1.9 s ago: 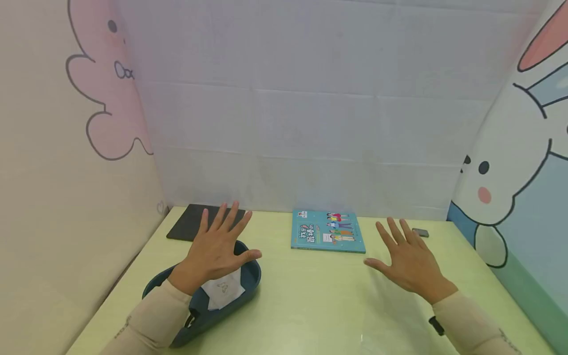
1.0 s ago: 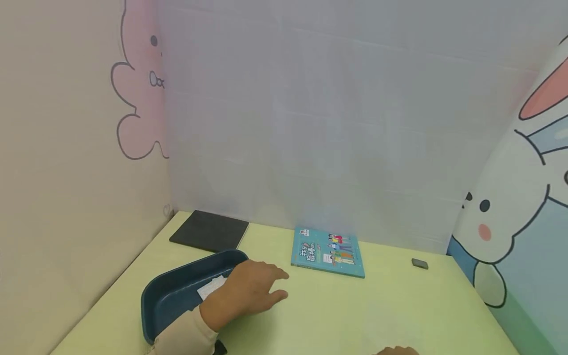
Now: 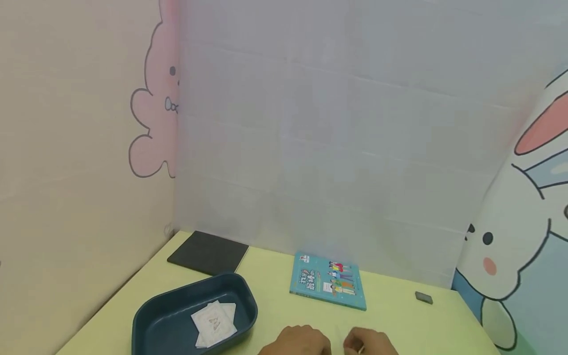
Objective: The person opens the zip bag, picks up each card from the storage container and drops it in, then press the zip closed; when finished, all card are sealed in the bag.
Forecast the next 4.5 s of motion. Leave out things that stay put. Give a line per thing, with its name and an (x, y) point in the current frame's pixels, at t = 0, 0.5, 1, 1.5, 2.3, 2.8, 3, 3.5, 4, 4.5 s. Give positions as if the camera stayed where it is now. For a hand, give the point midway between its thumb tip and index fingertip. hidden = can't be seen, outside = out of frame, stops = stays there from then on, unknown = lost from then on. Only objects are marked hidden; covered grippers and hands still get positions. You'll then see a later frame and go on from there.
clear plastic zip bag: (343, 341) (333, 296) (331, 306) (338, 298) (342, 300) (339, 297) (340, 294) (343, 290) (346, 295) (350, 310)
left hand: outside (332, 328) (327, 315) (320, 314) (323, 313) (317, 295) (318, 294) (324, 296) (328, 303) (324, 316)

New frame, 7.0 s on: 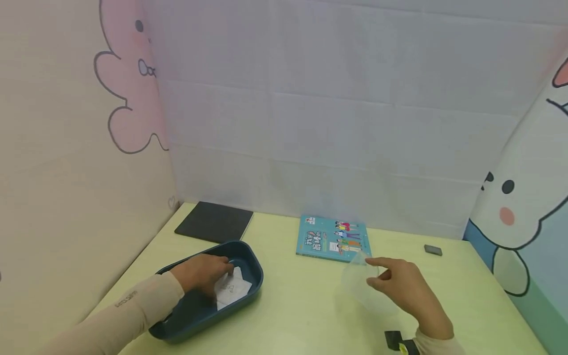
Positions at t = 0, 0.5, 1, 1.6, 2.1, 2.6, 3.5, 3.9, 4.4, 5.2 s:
clear plastic zip bag: (365, 284) (363, 285) (361, 286) (352, 290) (355, 290) (350, 292) stops
white card with drawing: (231, 289) (229, 281) (242, 264) (289, 272) (320, 276) (328, 279) (335, 280) (337, 280) (345, 296) (346, 298)
left hand: (222, 289) (221, 283) (235, 266) (282, 272) (309, 277) (316, 282) (325, 283) (321, 283) (329, 293) (313, 283)
right hand: (364, 272) (362, 274) (360, 273) (353, 277) (353, 277) (344, 280) (340, 276) (345, 276) (339, 276) (340, 276)

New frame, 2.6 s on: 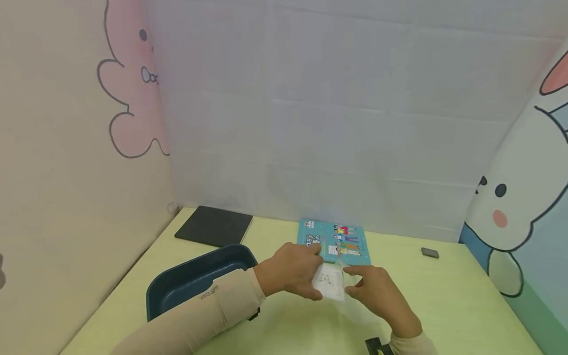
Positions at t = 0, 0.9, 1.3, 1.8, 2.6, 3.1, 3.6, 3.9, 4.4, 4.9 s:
white card with drawing: (328, 280) (334, 281) (335, 281) (343, 297) (345, 299) (349, 299) (350, 299) stops
white card with blank face: (227, 292) (227, 292) (227, 292) (227, 292) (227, 292) (227, 292) (227, 292) (227, 292) (233, 302) (230, 296)
left hand: (316, 283) (324, 284) (320, 284) (328, 295) (312, 285) (265, 271) (232, 277) (229, 289) (227, 292) (218, 292)

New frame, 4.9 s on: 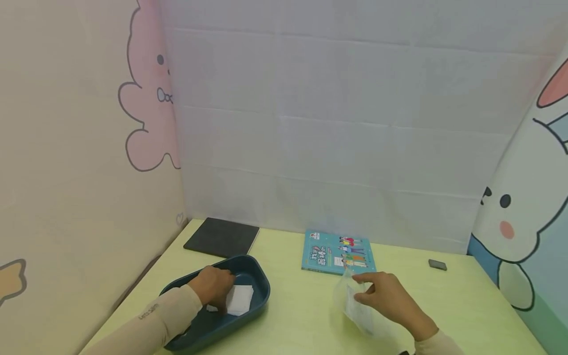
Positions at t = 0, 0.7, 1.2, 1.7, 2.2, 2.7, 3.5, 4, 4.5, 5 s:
white card with blank face: (239, 299) (241, 297) (238, 277) (260, 263) (293, 265) (314, 277) (335, 298) (345, 303) stops
left hand: (225, 301) (225, 301) (226, 281) (250, 264) (282, 267) (302, 280) (319, 296) (325, 300) stops

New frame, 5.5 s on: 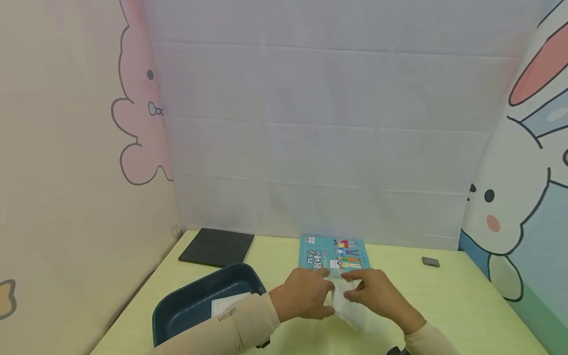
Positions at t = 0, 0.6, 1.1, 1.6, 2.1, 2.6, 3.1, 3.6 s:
white card with drawing: (229, 303) (229, 303) (229, 303) (229, 303) (234, 317) (236, 311) (235, 285) (261, 264)
left hand: (331, 303) (315, 287) (266, 282) (242, 302) (231, 314) (230, 315) (232, 294) (264, 280)

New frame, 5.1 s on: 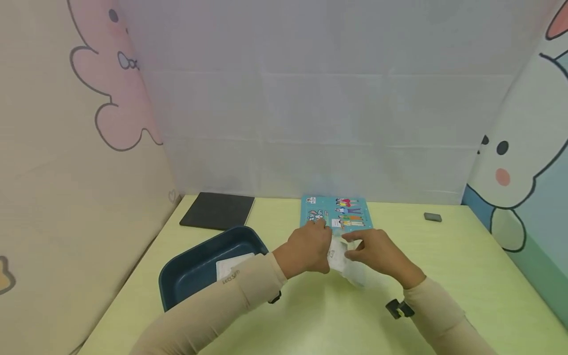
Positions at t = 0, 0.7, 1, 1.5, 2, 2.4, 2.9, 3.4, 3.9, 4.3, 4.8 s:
white card with drawing: (338, 253) (346, 257) (348, 263) hidden hidden hidden hidden hidden hidden hidden hidden
white card with drawing: (233, 265) (233, 265) (233, 265) (233, 265) (233, 265) (233, 265) (245, 273) (245, 274) (244, 274) (238, 264) (242, 249)
left hand: (324, 254) (330, 261) (330, 267) (331, 266) (263, 245) (239, 267) (236, 276) (235, 277) (235, 276) (232, 265) (237, 252)

